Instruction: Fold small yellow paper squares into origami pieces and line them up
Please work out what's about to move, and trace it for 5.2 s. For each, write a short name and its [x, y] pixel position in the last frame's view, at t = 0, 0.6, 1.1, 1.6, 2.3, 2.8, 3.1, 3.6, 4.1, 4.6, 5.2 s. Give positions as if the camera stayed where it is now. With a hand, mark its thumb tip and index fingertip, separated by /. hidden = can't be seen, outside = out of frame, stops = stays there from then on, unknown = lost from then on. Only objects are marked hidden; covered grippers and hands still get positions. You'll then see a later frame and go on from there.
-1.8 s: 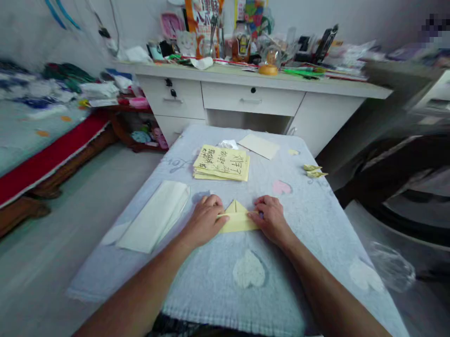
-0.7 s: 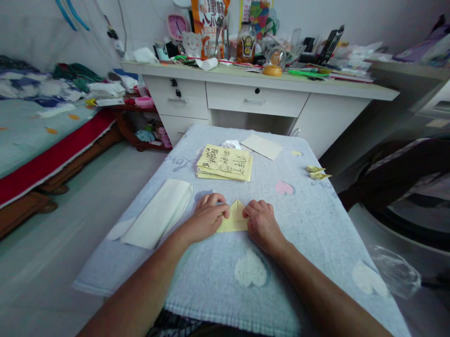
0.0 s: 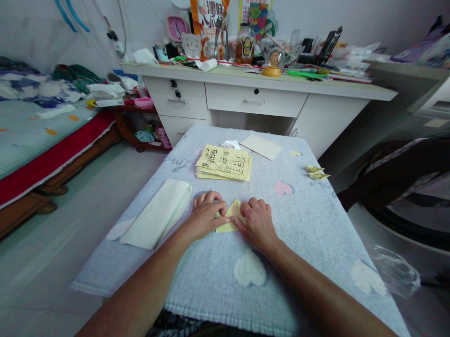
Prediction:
folded yellow paper: [232, 215] [237, 218] [238, 219] [239, 216] [250, 206] [255, 201] [261, 200] [246, 210] stops
left hand: [229, 219]/[223, 218] [217, 220]/[220, 212] [215, 220]/[222, 212] [232, 216]/[232, 210] [246, 223]/[246, 204] [243, 218]/[242, 204] [242, 216]/[243, 204] [243, 221]/[247, 206] [234, 224]/[237, 225] [236, 217]/[235, 221] [231, 222]/[228, 224]
right hand: [232, 216]/[242, 215] [253, 214]/[262, 210] [256, 208]/[258, 208] [252, 215]/[255, 215] [255, 205]/[251, 203] [256, 204]/[253, 198] [257, 204]/[254, 196] [259, 213]/[253, 210] [263, 222]/[255, 218] [263, 215]/[264, 217] [261, 216]/[260, 216]

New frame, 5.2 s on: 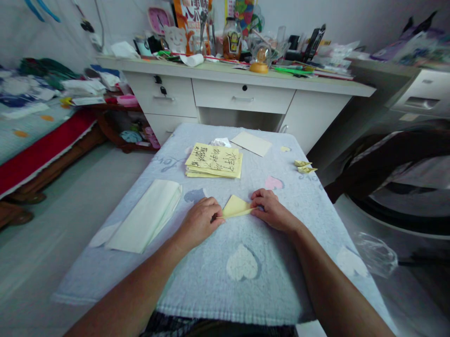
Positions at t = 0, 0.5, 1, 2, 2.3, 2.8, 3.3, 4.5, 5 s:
left hand: [223, 219]/[220, 222] [221, 213]/[220, 219] [219, 213]/[216, 217] [218, 214]/[216, 217] [218, 213]/[216, 217] [216, 216]/[233, 203] [217, 218]/[238, 214] [231, 213]/[230, 212] [224, 214]/[222, 212]
right hand: [252, 212]/[251, 212] [251, 207]/[251, 208] [250, 206]/[253, 209] [252, 203]/[256, 207] [252, 204]/[256, 208] [253, 204]/[256, 206] [262, 196]/[260, 192] [235, 209]/[241, 208] [229, 211]/[240, 206]

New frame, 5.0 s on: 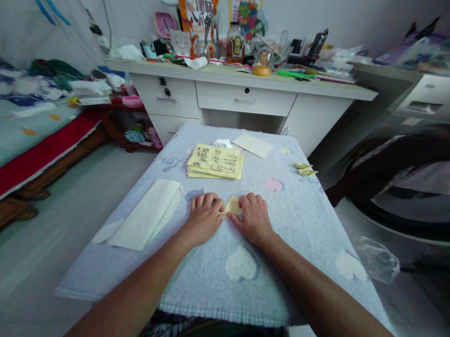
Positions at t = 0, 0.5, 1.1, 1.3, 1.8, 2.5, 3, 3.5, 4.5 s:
folded yellow paper: [233, 206] [233, 206] [235, 208] [236, 209] [233, 208] [231, 208] [238, 197] [239, 205] [233, 215]
left hand: [224, 215]/[222, 212] [219, 216]/[220, 211] [214, 214]/[221, 204] [212, 214]/[221, 204] [229, 221]/[233, 212] [227, 217]/[232, 210] [232, 215]/[226, 188] [239, 230]/[234, 190] [229, 218]/[238, 199]
right hand: [229, 212]/[240, 207] [230, 212]/[238, 192] [256, 205]/[262, 182] [259, 205]/[265, 181] [240, 216]/[238, 209] [237, 212]/[235, 210] [246, 202]/[242, 203] [237, 210]/[235, 205] [240, 215]/[233, 204]

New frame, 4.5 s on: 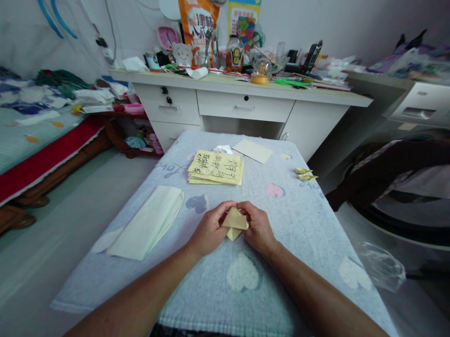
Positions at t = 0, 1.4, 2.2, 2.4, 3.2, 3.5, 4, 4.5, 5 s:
folded yellow paper: [235, 222] [240, 225] [237, 222] [237, 220] [231, 220] [230, 219] [234, 211] [230, 214] [230, 217]
left hand: [231, 225]/[239, 205] [234, 211]/[234, 219] [233, 211]/[232, 217] [232, 210]/[232, 215] [230, 209]/[227, 203] [224, 207]/[225, 204] [224, 221]/[232, 201] [228, 213]/[230, 212] [233, 225]/[232, 210]
right hand: [241, 222]/[235, 211] [237, 224]/[237, 221] [242, 218]/[241, 207] [239, 219]/[240, 220] [236, 218]/[238, 219] [238, 216]/[238, 199] [243, 208]/[245, 209] [239, 215]/[239, 217] [239, 215]/[240, 220]

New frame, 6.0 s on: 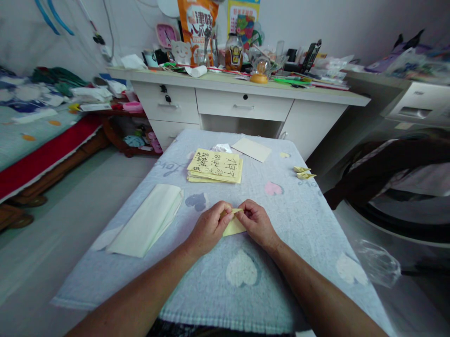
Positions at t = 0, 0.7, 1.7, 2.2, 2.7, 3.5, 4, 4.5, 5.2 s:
folded yellow paper: [234, 223] [236, 223] [230, 215] [230, 212] [231, 219] [234, 223] [234, 223] [230, 221] [233, 217]
left hand: [232, 214]/[231, 217] [233, 216]/[231, 222] [229, 217]/[227, 209] [230, 215]/[229, 213] [222, 219]/[228, 219] [232, 224]/[234, 225] [230, 224]/[237, 226] [231, 222]/[234, 223] [231, 219]/[232, 218]
right hand: [236, 213]/[239, 218] [242, 210]/[234, 216] [237, 216]/[244, 201] [237, 215]/[233, 215] [246, 219]/[234, 208] [239, 218]/[238, 219] [241, 216]/[239, 217] [239, 219]/[236, 217] [234, 220]/[232, 222]

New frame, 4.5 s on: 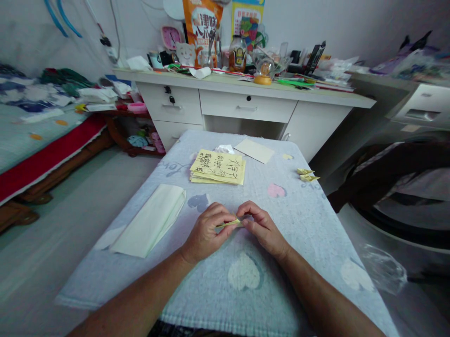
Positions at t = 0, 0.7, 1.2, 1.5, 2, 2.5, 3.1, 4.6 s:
left hand: [234, 224]/[237, 225] [233, 221]/[235, 220] [236, 221]/[232, 223] [230, 220]/[230, 217] [230, 218]/[229, 218] [229, 218]/[227, 223] [228, 220]/[229, 214] [237, 219]/[231, 225]
right hand: [242, 221]/[239, 219] [237, 222]/[234, 224] [236, 222]/[236, 224] [245, 211]/[244, 216] [242, 215]/[244, 217] [244, 214]/[245, 218] [243, 215]/[244, 218] [238, 216]/[241, 222]

